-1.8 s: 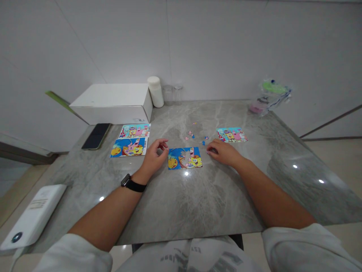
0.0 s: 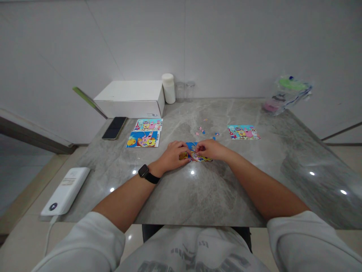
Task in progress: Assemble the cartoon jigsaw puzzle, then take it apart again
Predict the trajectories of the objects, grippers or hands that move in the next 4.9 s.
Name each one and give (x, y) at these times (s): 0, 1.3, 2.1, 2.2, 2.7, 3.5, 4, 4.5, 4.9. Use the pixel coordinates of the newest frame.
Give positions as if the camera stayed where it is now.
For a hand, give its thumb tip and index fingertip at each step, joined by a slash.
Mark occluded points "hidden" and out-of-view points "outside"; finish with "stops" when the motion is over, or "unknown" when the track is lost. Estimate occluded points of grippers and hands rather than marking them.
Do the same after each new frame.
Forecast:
small pink and white jigsaw piece: (205, 119) (205, 119) (205, 119) (205, 119) (205, 119) (202, 117) (207, 125) (203, 129) (194, 144)
left hand: (190, 160)/(192, 156) (190, 160)/(192, 156) (188, 151)/(189, 149) (186, 148)/(188, 146) (180, 142)/(183, 140) (180, 143)/(183, 141) (181, 143)/(184, 142) (183, 144)/(185, 143) (185, 149)/(187, 146)
right hand: (198, 154)/(197, 154) (199, 156)/(197, 155) (207, 138)/(204, 139) (213, 130)/(211, 130) (240, 118)/(238, 118) (206, 120)/(202, 118) (212, 129)/(208, 127) (207, 133)/(204, 132) (197, 148)/(195, 148)

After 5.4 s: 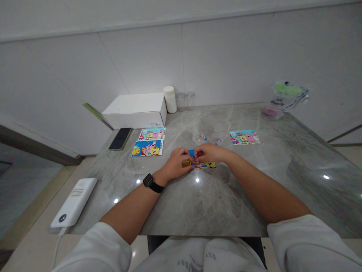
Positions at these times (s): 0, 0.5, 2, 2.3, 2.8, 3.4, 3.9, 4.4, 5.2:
small pink and white jigsaw piece: (196, 157) (195, 158) (196, 157) (197, 155) (196, 158) (195, 158) (195, 158) (198, 154) (198, 149)
right hand: (199, 160)/(197, 160) (199, 161)/(197, 161) (198, 160)/(197, 159) (200, 155)/(198, 155) (200, 159)/(196, 160) (198, 161)/(195, 160) (199, 158)/(195, 159) (200, 152)/(197, 156) (197, 151)/(198, 150)

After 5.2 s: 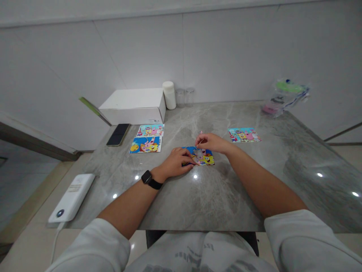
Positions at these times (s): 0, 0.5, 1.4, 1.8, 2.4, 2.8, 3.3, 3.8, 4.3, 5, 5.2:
small pink and white jigsaw piece: (197, 146) (195, 154) (194, 155) (194, 154) (196, 150) (195, 154) hidden hidden hidden hidden hidden
left hand: (194, 167)/(197, 165) (193, 167)/(197, 165) (193, 167)/(196, 165) (193, 167)/(197, 165) (193, 166)/(197, 165) (193, 166)/(197, 165) (190, 159)/(193, 157) (188, 163)/(187, 151) (185, 154)/(185, 149) (175, 143)/(177, 141) (175, 143)/(178, 141)
right hand: (196, 148)/(197, 147) (198, 156)/(196, 157) (197, 158)/(196, 157) (197, 156)/(196, 155) (196, 153)/(196, 153) (196, 153)/(196, 153) (221, 137)/(219, 137) (211, 162)/(208, 155) (212, 153)/(209, 150) (208, 136)/(206, 135) (199, 137)/(197, 136)

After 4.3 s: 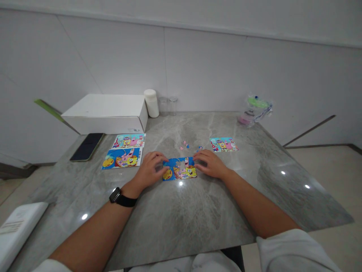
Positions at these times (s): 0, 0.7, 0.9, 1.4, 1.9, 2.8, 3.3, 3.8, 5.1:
small pale pink jigsaw piece: (182, 147) (182, 147) (181, 147) (183, 148) (186, 152) (185, 160) (186, 162) (178, 157) (184, 166)
left hand: (168, 167)/(168, 162) (157, 156)/(159, 154) (157, 157)/(159, 155) (158, 158)/(161, 156) (164, 162)/(167, 161) (170, 169)/(173, 167) (170, 169)/(173, 167) (178, 165)/(173, 159) (184, 169)/(183, 165)
right hand: (195, 165)/(193, 161) (191, 146)/(189, 146) (183, 148)/(181, 146) (185, 152)/(183, 149) (187, 153)/(186, 152) (187, 162)/(185, 163) (187, 163)/(184, 164) (179, 158)/(177, 154) (196, 166)/(190, 167)

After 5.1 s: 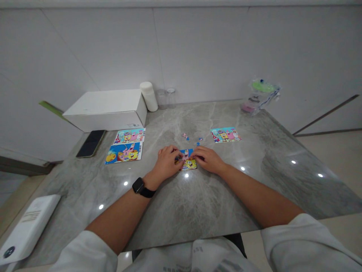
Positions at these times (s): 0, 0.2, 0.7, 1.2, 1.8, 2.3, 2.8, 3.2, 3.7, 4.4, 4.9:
right hand: (196, 157)/(190, 159) (195, 158)/(189, 159) (192, 163)/(188, 163) (192, 163)/(189, 163) (192, 163)/(189, 164) (192, 164)/(189, 163) (191, 166)/(187, 164) (191, 169)/(185, 166) (191, 168)/(186, 167) (192, 165)/(189, 165) (193, 164)/(189, 165)

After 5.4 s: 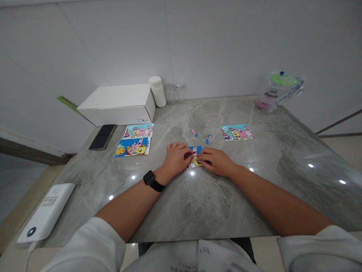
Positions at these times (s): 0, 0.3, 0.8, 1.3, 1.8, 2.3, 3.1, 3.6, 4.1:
left hand: (193, 156)/(192, 155) (193, 156)/(192, 155) (192, 157)/(193, 156) (194, 160)/(194, 160) (178, 151)/(179, 145) (177, 166)/(176, 152) (170, 153)/(172, 150) (167, 151)/(169, 148) (166, 150)/(168, 147)
right hand: (200, 162)/(197, 163) (200, 162)/(197, 163) (201, 160)/(197, 160) (200, 162)/(196, 160) (204, 155)/(200, 154) (202, 160)/(198, 156) (208, 148)/(204, 147) (206, 133)/(204, 131) (198, 132)/(195, 131)

